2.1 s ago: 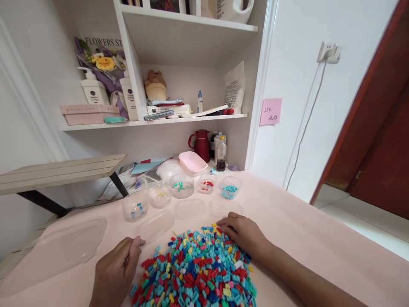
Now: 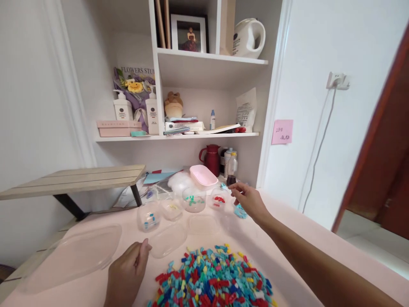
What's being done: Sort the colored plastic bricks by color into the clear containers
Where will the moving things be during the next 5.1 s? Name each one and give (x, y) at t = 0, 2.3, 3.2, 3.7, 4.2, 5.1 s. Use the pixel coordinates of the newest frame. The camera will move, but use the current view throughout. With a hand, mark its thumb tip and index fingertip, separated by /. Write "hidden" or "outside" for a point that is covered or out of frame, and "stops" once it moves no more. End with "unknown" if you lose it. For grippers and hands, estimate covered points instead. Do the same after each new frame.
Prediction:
right hand: (235, 190)/(229, 189) (245, 192)/(240, 187) (253, 259)/(243, 253) (252, 266)/(245, 262) (252, 233)/(251, 235) (251, 202)/(247, 205)

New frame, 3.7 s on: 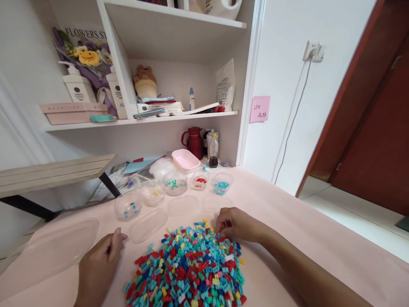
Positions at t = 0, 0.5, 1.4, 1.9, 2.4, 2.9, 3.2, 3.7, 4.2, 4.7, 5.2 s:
small yellow brick: (216, 227) (216, 227) (216, 227) (216, 227) (216, 227) (216, 227) (217, 225) (219, 208) (219, 206) stops
small yellow brick: (205, 221) (205, 221) (205, 221) (205, 221) (205, 221) (205, 221) (205, 221) (205, 221) (205, 221) (206, 221) (218, 202)
right hand: (224, 237)/(218, 235) (224, 210)/(224, 211) (224, 182)/(221, 184) (222, 207)/(219, 209) (228, 228)/(223, 228) (226, 223)/(220, 225) (225, 227)/(214, 226) (224, 212)/(217, 210) (223, 204)/(218, 200) (212, 221)/(201, 218) (222, 204)/(217, 203)

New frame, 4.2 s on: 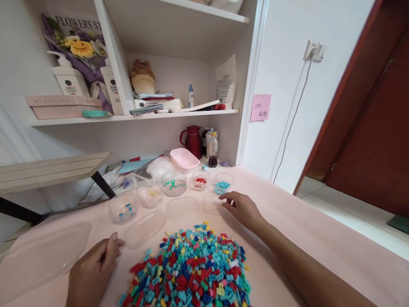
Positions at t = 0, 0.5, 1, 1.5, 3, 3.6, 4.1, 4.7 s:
small yellow brick: (206, 223) (206, 224) (219, 203) hidden hidden hidden hidden hidden
small yellow brick: hidden hidden hidden hidden hidden (207, 230) (220, 203) (219, 206)
right hand: (225, 205)/(219, 201) (213, 223)/(202, 220) (224, 205)/(218, 204) (226, 199)/(221, 196) (217, 225)/(211, 228) (212, 231)/(206, 230) (225, 204)/(219, 204) (233, 202)/(222, 202)

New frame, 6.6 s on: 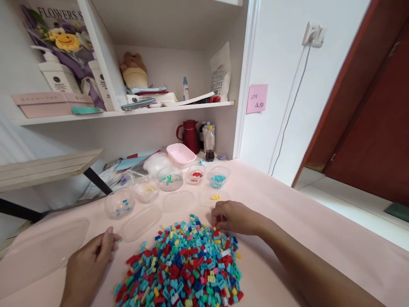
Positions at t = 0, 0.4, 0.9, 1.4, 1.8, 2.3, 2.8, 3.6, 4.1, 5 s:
small yellow brick: hidden (213, 227) (222, 194) (227, 198) (224, 198) hidden hidden hidden hidden hidden
small yellow brick: hidden hidden hidden hidden hidden hidden hidden hidden (216, 242) (218, 230)
right hand: (222, 227)/(217, 228) (222, 232)/(215, 229) (226, 194)/(223, 195) (233, 194)/(232, 194) (229, 200)/(227, 199) (221, 200)/(219, 203) (222, 239)/(216, 242) (220, 242)/(214, 240) (221, 242)/(215, 238) (219, 228)/(218, 227)

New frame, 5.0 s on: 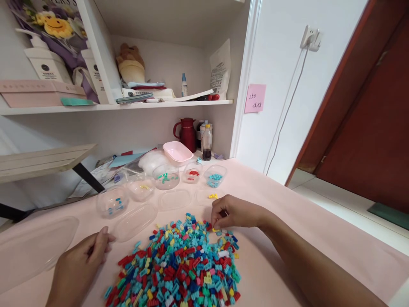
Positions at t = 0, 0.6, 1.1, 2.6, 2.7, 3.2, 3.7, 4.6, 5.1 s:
small yellow brick: (215, 229) (212, 211) (210, 212) hidden hidden hidden hidden hidden hidden
right hand: (216, 227)/(215, 227) (217, 204)/(212, 203) (215, 209)/(210, 211) (213, 227)/(205, 232) (213, 223)/(204, 229) (216, 219)/(208, 221) (219, 223)/(212, 226) (217, 226)/(213, 227) (217, 220)/(213, 222)

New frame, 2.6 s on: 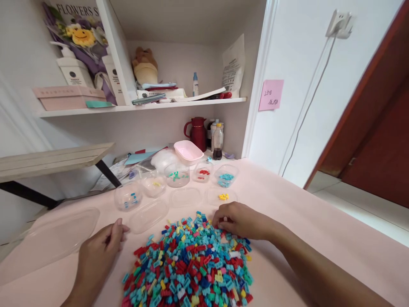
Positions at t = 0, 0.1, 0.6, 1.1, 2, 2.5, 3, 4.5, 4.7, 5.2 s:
left hand: (123, 223)/(125, 231) (123, 223)/(125, 231) (124, 224)/(126, 233) (124, 224)/(126, 233) (125, 223)/(127, 233) (125, 223)/(127, 232) (126, 224)/(127, 233) (130, 225)/(130, 235) (132, 226)/(132, 236) (120, 226)/(126, 235)
right hand: (223, 225)/(215, 230) (224, 222)/(214, 227) (227, 218)/(219, 220) (229, 222)/(223, 225) (228, 225)/(223, 226) (228, 220)/(223, 221) (224, 221)/(220, 224) (227, 223)/(223, 223) (227, 223)/(217, 218) (222, 225)/(217, 226)

